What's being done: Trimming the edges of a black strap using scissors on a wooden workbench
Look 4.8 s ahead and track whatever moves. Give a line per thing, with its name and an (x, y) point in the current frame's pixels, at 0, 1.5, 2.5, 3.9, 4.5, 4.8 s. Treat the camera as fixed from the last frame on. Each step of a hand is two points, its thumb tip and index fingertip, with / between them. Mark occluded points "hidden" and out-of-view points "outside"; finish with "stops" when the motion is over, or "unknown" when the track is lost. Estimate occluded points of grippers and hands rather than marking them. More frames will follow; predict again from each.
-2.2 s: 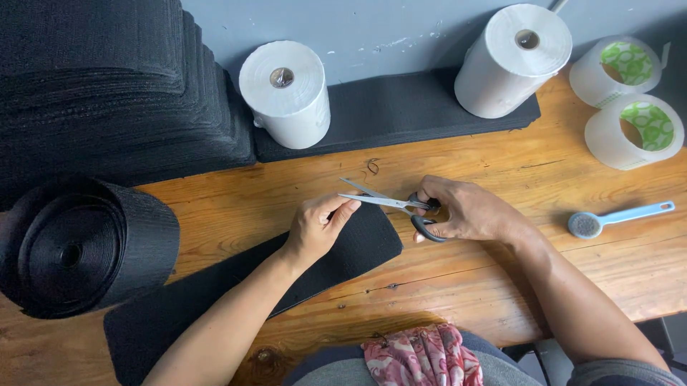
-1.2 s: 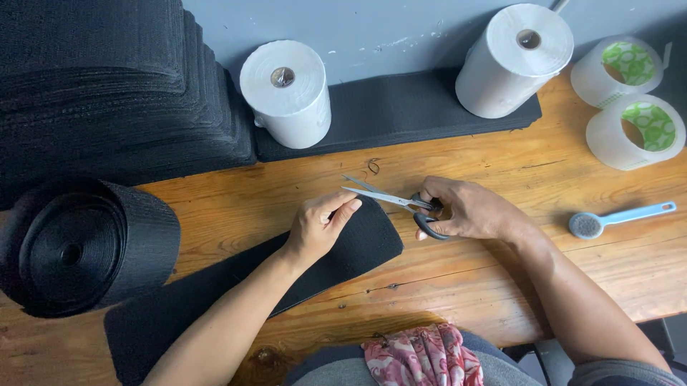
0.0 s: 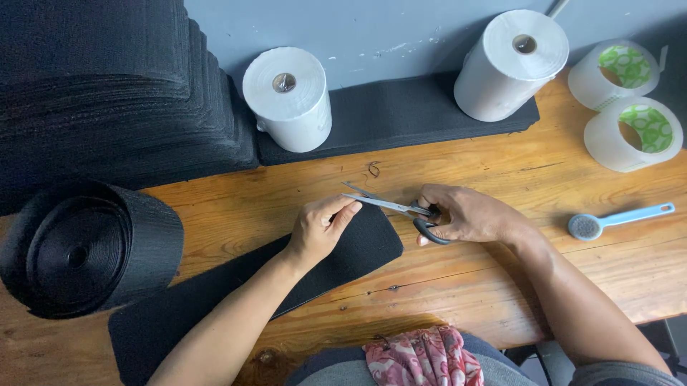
black-handled scissors: (408, 209) (404, 207) (402, 206) (416, 186) (427, 191) (428, 196)
left hand: (356, 203)/(364, 202) (356, 205)/(363, 202) (357, 204)/(362, 203) (353, 200)/(359, 197) (351, 194)/(355, 188) (345, 190)/(348, 181)
right hand: (416, 241)/(425, 220) (415, 239)/(424, 216) (412, 238)/(424, 214) (419, 218)/(431, 202) (451, 214)/(457, 184) (451, 223)/(458, 191)

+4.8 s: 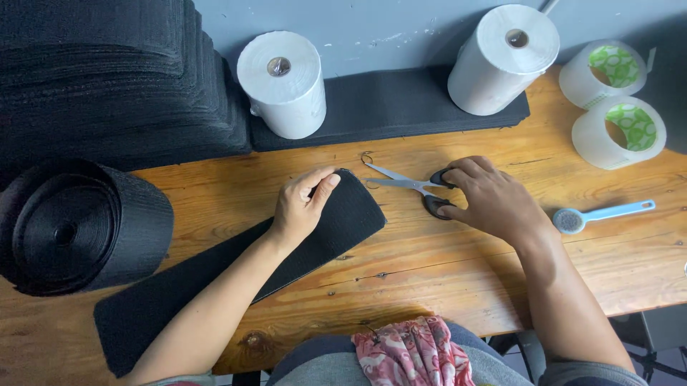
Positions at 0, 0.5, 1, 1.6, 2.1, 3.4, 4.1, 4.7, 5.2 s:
black-handled scissors: (419, 186) (423, 178) (423, 178) (423, 178) (423, 178) (419, 188) (430, 188) (391, 192) (377, 196)
flat black strap with stitched mark: (288, 270) (285, 284) (281, 264) (289, 255) stops
left hand: (337, 175)/(340, 167) (330, 176)/(333, 165) (331, 175)/(322, 180) (309, 182)/(305, 177) (312, 182)/(309, 178) (304, 182)/(296, 176) stops
right hand: (440, 213)/(448, 182) (374, 218)/(363, 212) (359, 196)/(352, 195) (364, 187)/(355, 185) (366, 183)/(363, 187) (443, 204)/(448, 183) (455, 214)/(454, 178) (387, 222)/(403, 216) (378, 226)/(392, 229)

